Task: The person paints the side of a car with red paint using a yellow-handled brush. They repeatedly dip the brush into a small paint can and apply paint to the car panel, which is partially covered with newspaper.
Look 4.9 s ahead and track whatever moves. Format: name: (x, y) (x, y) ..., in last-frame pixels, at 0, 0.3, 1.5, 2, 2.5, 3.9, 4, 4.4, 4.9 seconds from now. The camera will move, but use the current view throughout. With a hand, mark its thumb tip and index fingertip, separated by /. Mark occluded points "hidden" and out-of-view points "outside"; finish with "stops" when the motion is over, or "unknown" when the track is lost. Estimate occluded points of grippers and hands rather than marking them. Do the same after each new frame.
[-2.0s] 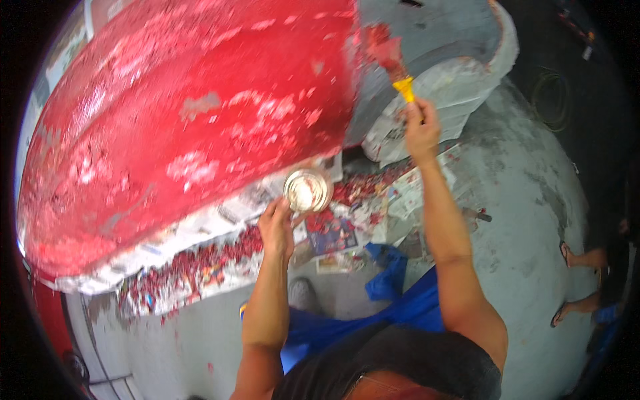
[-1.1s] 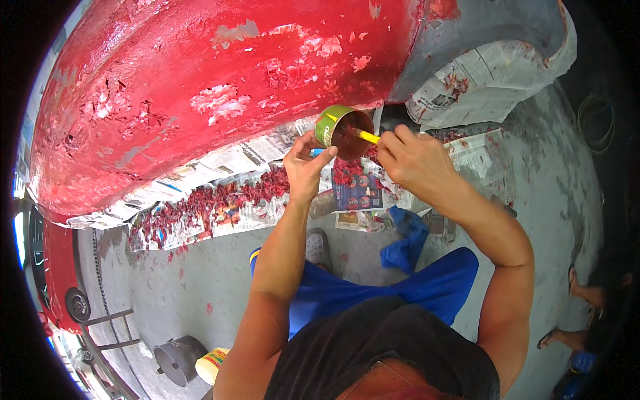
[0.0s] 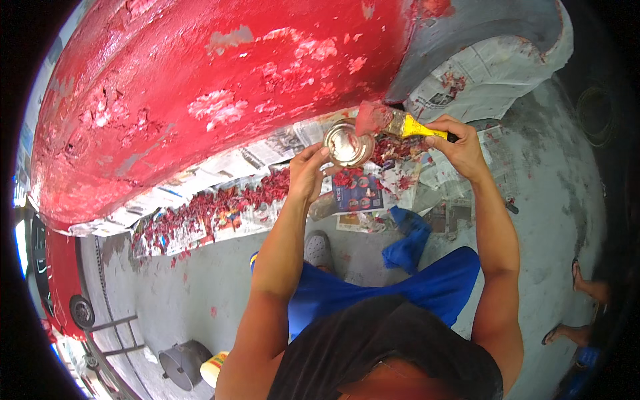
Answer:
yellow-handled paintbrush: (408, 125) (460, 62) (447, 14) (442, 37) (437, 44) (461, 14) (461, 22) (417, 107) (397, 149)
left hand: (324, 150)/(327, 142) (317, 146)/(323, 141) (316, 143)/(322, 138) (321, 143)/(325, 138) (321, 143)/(325, 137) (317, 141)/(321, 137) (317, 140)/(321, 136) (328, 136)/(331, 137) (331, 142)/(331, 148)
right hand: (428, 141)/(425, 128) (466, 85)/(469, 76) (437, 55)/(449, 29) (434, 74)/(443, 49) (433, 82)/(438, 54) (458, 35)/(469, 25) (464, 45)/(471, 34) (433, 128)/(434, 111) (420, 162)/(411, 151)

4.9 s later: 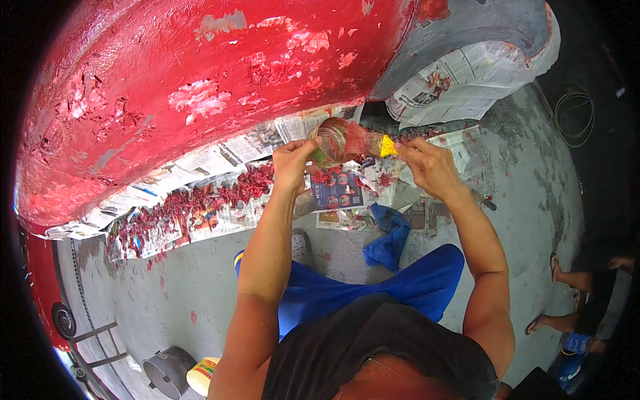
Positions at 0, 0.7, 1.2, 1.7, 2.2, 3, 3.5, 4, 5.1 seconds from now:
yellow-handled paintbrush: (384, 146) (382, 148) (381, 150) (388, 161) (382, 160) (388, 159) (391, 152) (381, 157) (411, 150)
small tin can with green label: (332, 142) (336, 147) (337, 149) (342, 156) (341, 155) (337, 157) (338, 159) (344, 161) (330, 147)
left hand: (316, 138)/(315, 144) (321, 140)/(322, 146) (323, 140)/(322, 149) (331, 144)/(326, 156) (328, 144)/(328, 154) (323, 145)/(320, 156) (328, 148)/(321, 159) (331, 150)/(328, 160) (321, 145)/(313, 144)
right hand: (407, 159)/(398, 148) (400, 163)/(397, 149) (398, 164)/(394, 152) (409, 173)/(401, 163) (407, 174)/(394, 165) (416, 176)/(399, 167) (414, 168)/(410, 153) (404, 174)/(390, 155) (427, 165)/(422, 152)

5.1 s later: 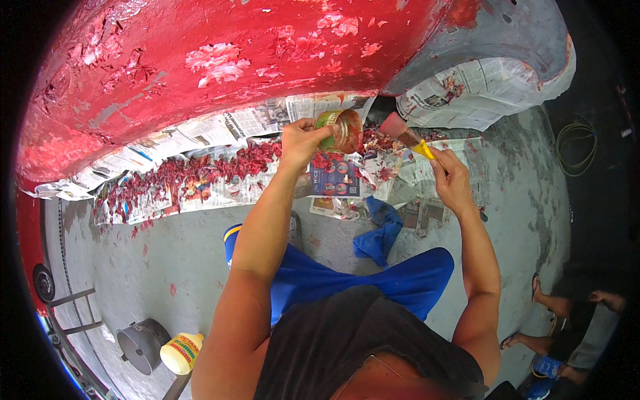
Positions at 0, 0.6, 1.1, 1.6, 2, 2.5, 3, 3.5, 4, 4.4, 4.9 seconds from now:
yellow-handled paintbrush: (419, 146) (410, 149) (402, 158) (388, 145) (381, 154) (390, 165) (465, 83) (459, 34) (457, 45) (458, 53) (451, 53)
small tin can with green label: (339, 131) (339, 130) (340, 135) (343, 134) (345, 143) (344, 149) (346, 144) (339, 142) stops
left hand: (332, 127)/(323, 126) (334, 129)/(321, 127) (332, 127)/(324, 132) (344, 134)/(329, 129) (350, 144)/(331, 134) (347, 147)/(331, 140) (339, 135)/(332, 135) (333, 136)/(324, 133) stops
right hand: (433, 162)/(430, 149) (422, 164)/(421, 154) (416, 171)/(413, 159) (409, 164)/(399, 149) (404, 166)/(393, 155) (408, 171)/(400, 167) (468, 111)/(468, 97) (445, 55)/(458, 46) (439, 62)/(455, 55) (443, 71)/(453, 62) (442, 73)/(451, 66)

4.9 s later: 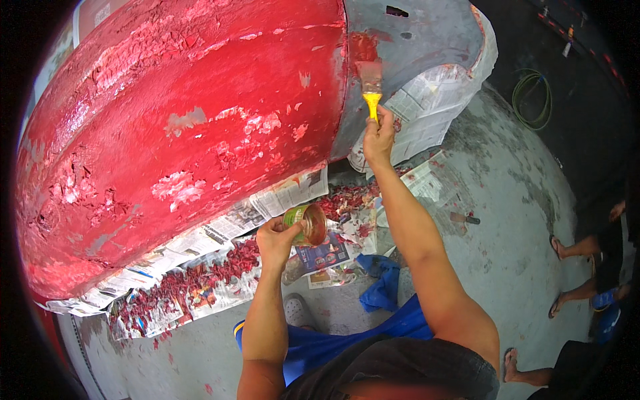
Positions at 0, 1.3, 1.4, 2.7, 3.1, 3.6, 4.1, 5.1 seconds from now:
yellow-handled paintbrush: (372, 97) (373, 99) (375, 105) (396, 76) (377, 162) (336, 203) (347, 220) (377, 66)
small tin can with green label: (305, 225) (304, 224) (305, 225) (303, 215) (293, 198) (300, 207) (315, 217) (310, 215)
left hand: (300, 223)/(290, 222) (300, 223)/(290, 223) (300, 223)/(290, 224) (290, 212)/(287, 214) (275, 208)/(271, 198) (302, 217)/(281, 203) (311, 224)/(295, 210) (296, 214)/(292, 214)
right hand: (372, 120)/(378, 109) (371, 125)/(378, 112) (374, 125)/(381, 113) (397, 94)/(402, 85) (393, 173)/(393, 166) (361, 216)/(352, 207) (364, 215)/(357, 213) (376, 94)/(382, 81)

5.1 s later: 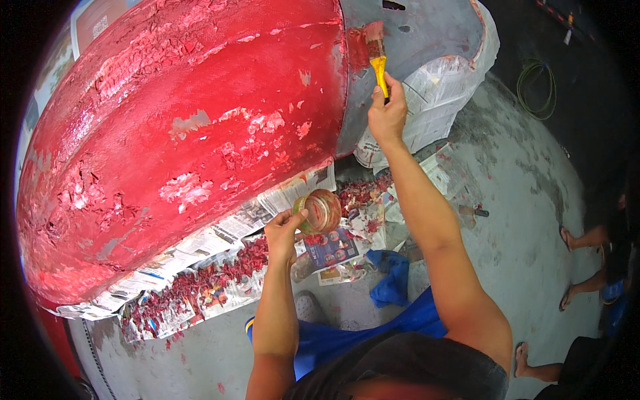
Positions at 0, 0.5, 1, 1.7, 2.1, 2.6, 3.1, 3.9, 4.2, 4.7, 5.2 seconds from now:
yellow-handled paintbrush: (377, 61) (383, 63) (390, 59) (381, 71) (377, 63) (379, 60) (392, 57) (378, 64) (388, 57) (365, 69) (397, 64)
right hand: (377, 88)/(383, 75) (377, 90)/(386, 76) (383, 89)/(391, 74) (386, 102)/(387, 82) (387, 94)/(386, 75) (393, 90)/(390, 70) (401, 85)/(401, 67) (387, 90)/(388, 73) (389, 88)/(395, 70) (371, 99)/(373, 80) (396, 92)/(403, 75)

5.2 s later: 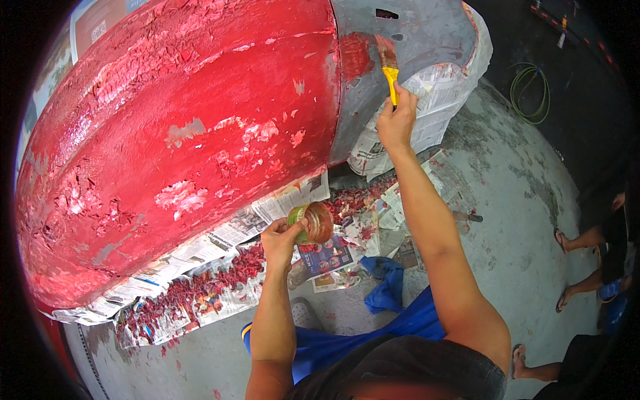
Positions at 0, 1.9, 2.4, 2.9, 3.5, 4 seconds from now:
yellow-handled paintbrush: (390, 72) (388, 65) (386, 73) (388, 67) (394, 104) (324, 208)
small tin can with green label: (310, 223) (310, 222) (310, 222) (310, 222) (300, 205) (292, 199)
left hand: (303, 222)/(295, 221) (300, 221)/(294, 220) (300, 220)/(294, 220) (302, 220)/(295, 221) (277, 214)/(278, 207) (274, 217)/(265, 199)
right hand: (388, 100)/(396, 84) (393, 88)/(394, 79) (396, 94)/(396, 85) (398, 89)/(400, 78) (409, 126)/(405, 118) (349, 218)/(343, 209)

